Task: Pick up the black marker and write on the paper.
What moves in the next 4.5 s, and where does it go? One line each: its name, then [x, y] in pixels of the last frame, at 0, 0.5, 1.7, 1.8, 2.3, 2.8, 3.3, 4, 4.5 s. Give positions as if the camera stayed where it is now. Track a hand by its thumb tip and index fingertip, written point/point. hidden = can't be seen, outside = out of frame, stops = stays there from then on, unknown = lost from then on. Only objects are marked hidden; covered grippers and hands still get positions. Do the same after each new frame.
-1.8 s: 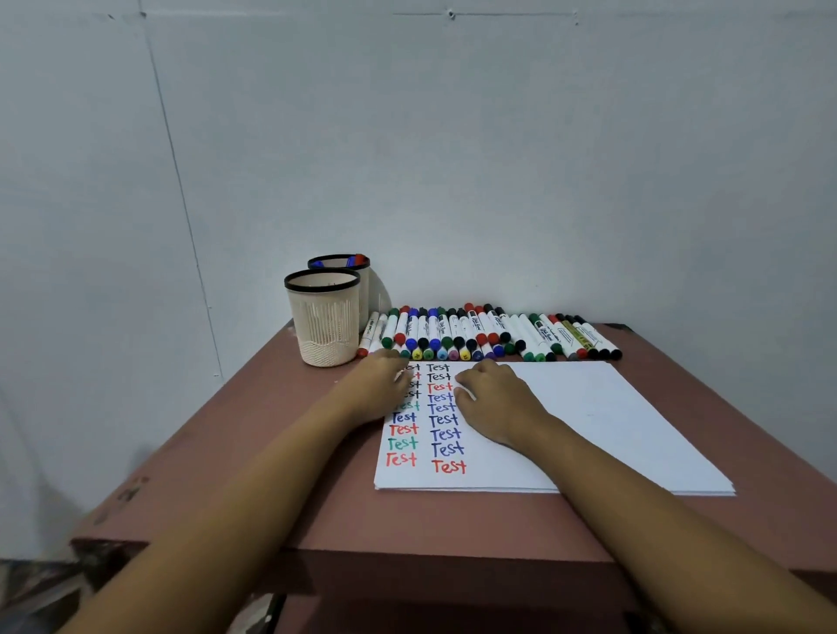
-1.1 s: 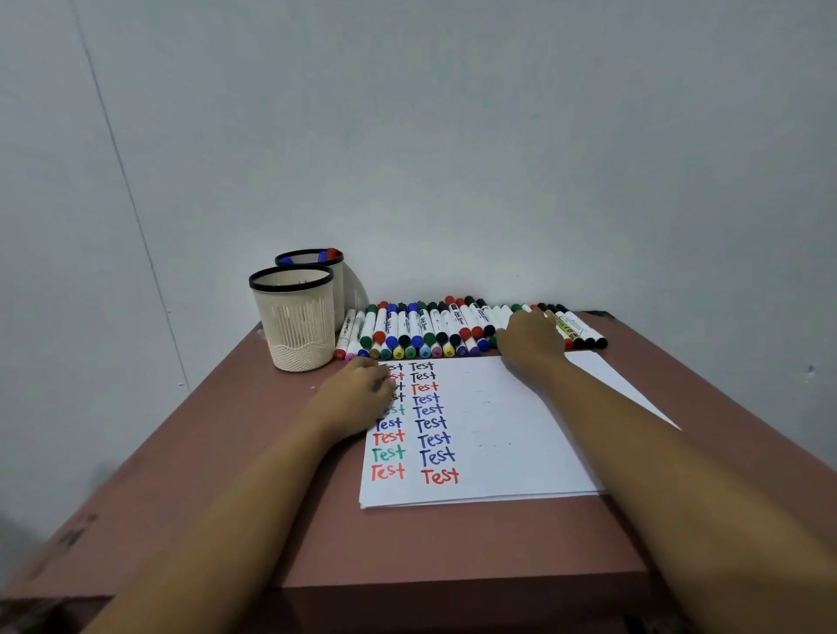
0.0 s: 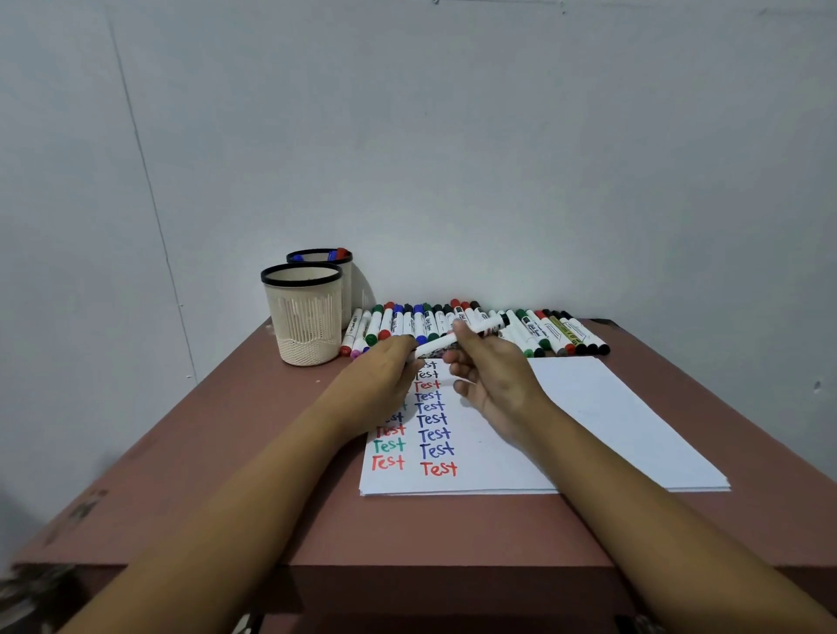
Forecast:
black marker with red-and-black label: [451, 339] [463, 345] [488, 317] [486, 319] [488, 319] [490, 317] [488, 319] [493, 316] [497, 316]
left hand: [422, 355]/[416, 355] [435, 363]/[430, 353] [388, 352]/[377, 340] stops
right hand: [450, 322]/[446, 344] [448, 334]/[443, 356] [456, 339]/[464, 339] [455, 339]/[462, 339] [456, 338]/[463, 339] [458, 337]/[467, 341] [455, 338]/[465, 342] [462, 333]/[472, 338] [466, 332]/[475, 339]

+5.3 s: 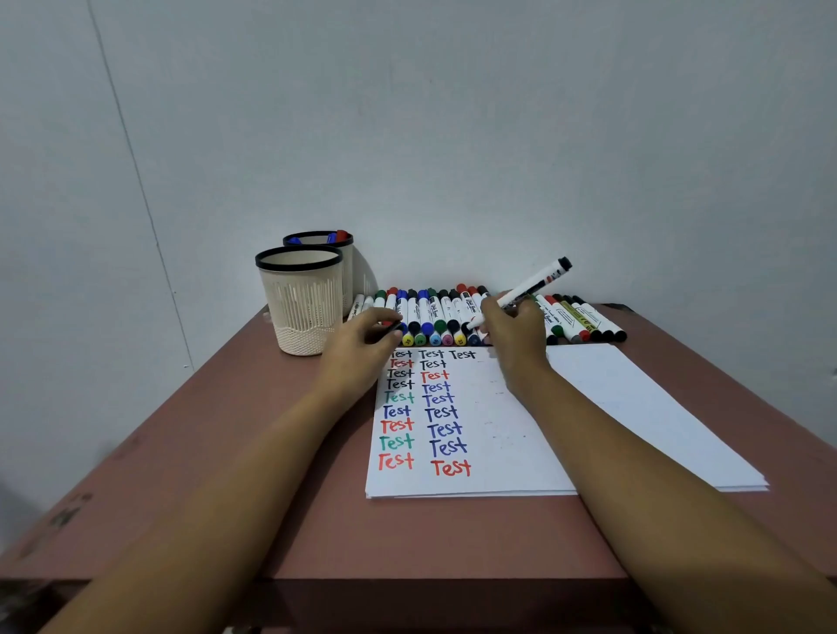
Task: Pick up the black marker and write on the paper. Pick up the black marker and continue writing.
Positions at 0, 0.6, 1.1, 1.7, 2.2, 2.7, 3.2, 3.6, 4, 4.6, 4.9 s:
black marker with red-and-black label: [521, 292] [479, 295] [460, 312] [460, 304] [355, 232] [309, 204] [330, 220] [346, 231] stops
black whiteboard marker: hidden hidden hidden hidden [495, 303] [495, 303] [495, 303] [495, 303] [495, 303] [503, 297] [476, 290]
left hand: [399, 328]/[401, 312] [415, 335]/[415, 321] [418, 334]/[417, 320] [425, 325]/[425, 316] [341, 204]/[339, 201] [296, 175]/[287, 144] [354, 198]/[358, 195] [391, 334]/[393, 329] [390, 350]/[392, 350] [388, 346]/[391, 347] [403, 333]/[401, 304]
right hand: [484, 298]/[488, 304] [449, 303]/[446, 310] [430, 311]/[435, 327] [436, 296]/[438, 318] [450, 335]/[449, 356] [445, 338]/[441, 340] [443, 340]/[439, 338] [444, 341]/[443, 348] [515, 297]/[517, 304] [520, 303]/[526, 297] [512, 287]/[511, 292]

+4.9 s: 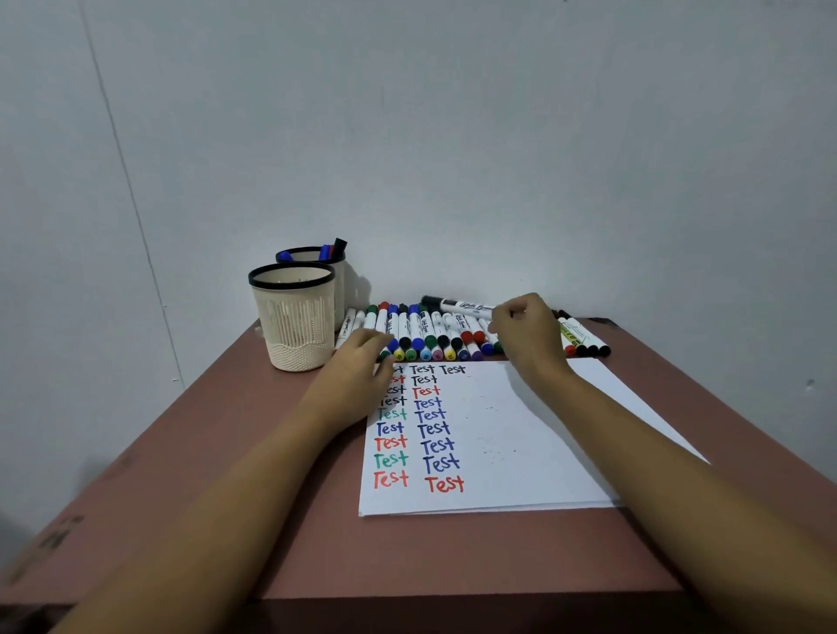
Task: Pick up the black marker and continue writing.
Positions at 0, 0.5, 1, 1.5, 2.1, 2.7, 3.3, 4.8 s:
black whiteboard marker: [466, 309] [439, 347] [443, 343] [440, 341] [440, 335] [496, 327] [487, 339] [499, 334]
left hand: [394, 350]/[392, 321] [429, 356]/[424, 349] [434, 355]/[430, 360] [439, 353]/[432, 366] [439, 349]/[440, 356] [364, 343]/[383, 338] [394, 354]/[380, 344] [395, 353]/[383, 346]
right hand: [500, 305]/[499, 310] [447, 319]/[449, 342] [446, 316]/[446, 343] [445, 316]/[441, 342] [446, 311]/[437, 330] [480, 321]/[490, 320] [458, 349]/[465, 353] [467, 344]/[475, 351]

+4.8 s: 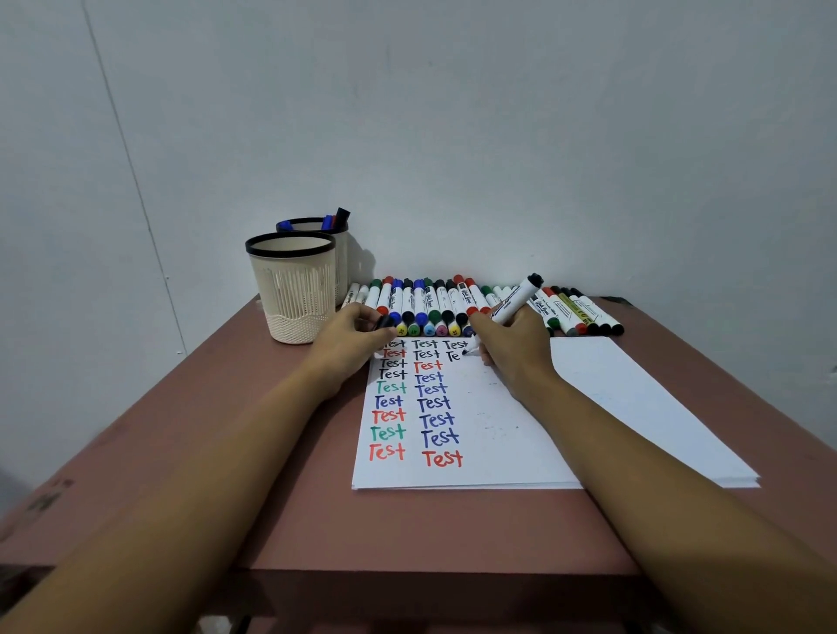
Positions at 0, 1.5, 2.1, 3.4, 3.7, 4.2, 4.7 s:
black whiteboard marker: [506, 309] [510, 308] [478, 306] [477, 315] [456, 302] [309, 187] hidden
left hand: [396, 327]/[385, 319] [397, 321]/[391, 311] [431, 341]/[430, 323] [435, 341]/[433, 328] [425, 311]/[426, 294] [284, 170]/[289, 170] [299, 209]/[302, 185]
right hand: [473, 319]/[480, 326] [478, 314]/[489, 320] [462, 302]/[463, 308] [451, 304]/[449, 321] [482, 274]/[456, 308] [472, 333]/[476, 360] [465, 332]/[460, 335]

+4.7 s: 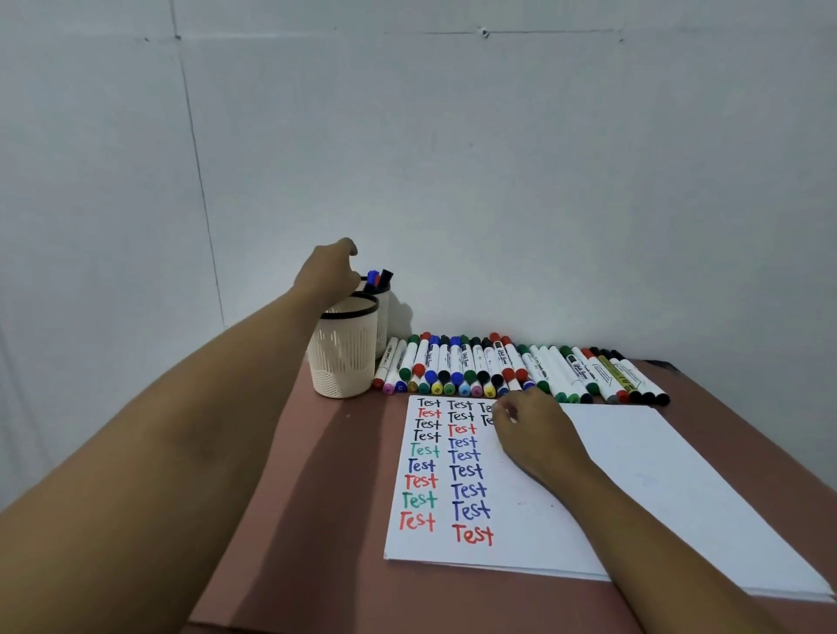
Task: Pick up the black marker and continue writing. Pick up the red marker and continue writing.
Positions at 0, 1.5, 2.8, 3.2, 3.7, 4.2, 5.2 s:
red whiteboard marker: [514, 358] [517, 350] [490, 384] [487, 379] [539, 374] [529, 383] [533, 384]
left hand: [348, 273]/[351, 250] [422, 402]/[425, 388] [471, 399]/[460, 396] [473, 394]/[469, 375] [393, 371]/[411, 369] [423, 389]/[410, 373] [424, 389]/[415, 376]
right hand: [499, 395]/[495, 397] [534, 355]/[533, 361] [478, 363]/[482, 397] [481, 360]/[476, 384] [510, 373]/[523, 368] [494, 394]/[505, 401] [493, 390]/[510, 401]

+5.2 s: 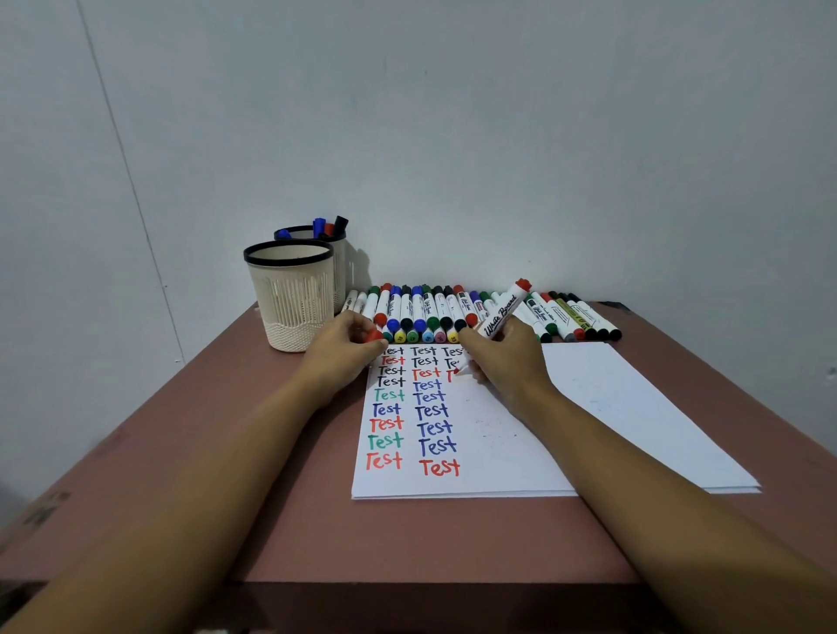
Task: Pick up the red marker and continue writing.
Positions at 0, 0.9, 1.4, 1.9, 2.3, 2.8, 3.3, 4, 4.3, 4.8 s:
red whiteboard marker: [496, 320] [500, 318] [508, 319] [509, 319] [514, 316] [490, 310] [463, 324] [472, 324] [466, 315] [382, 255]
left hand: [386, 337]/[376, 324] [386, 336]/[378, 325] [387, 337]/[379, 326] [388, 337]/[380, 327] [395, 327]/[391, 312] [425, 348]/[417, 330] [432, 354]/[428, 332] [438, 349]/[425, 350] [443, 336]/[438, 312] [363, 249]/[356, 242]
right hand: [456, 332]/[473, 343] [461, 329]/[485, 342] [476, 325]/[491, 338] [474, 325]/[493, 339] [483, 322]/[496, 331] [462, 310]/[460, 317] [441, 318]/[443, 343] [444, 318]/[452, 335] [448, 303]/[451, 329] [466, 340]/[452, 352]

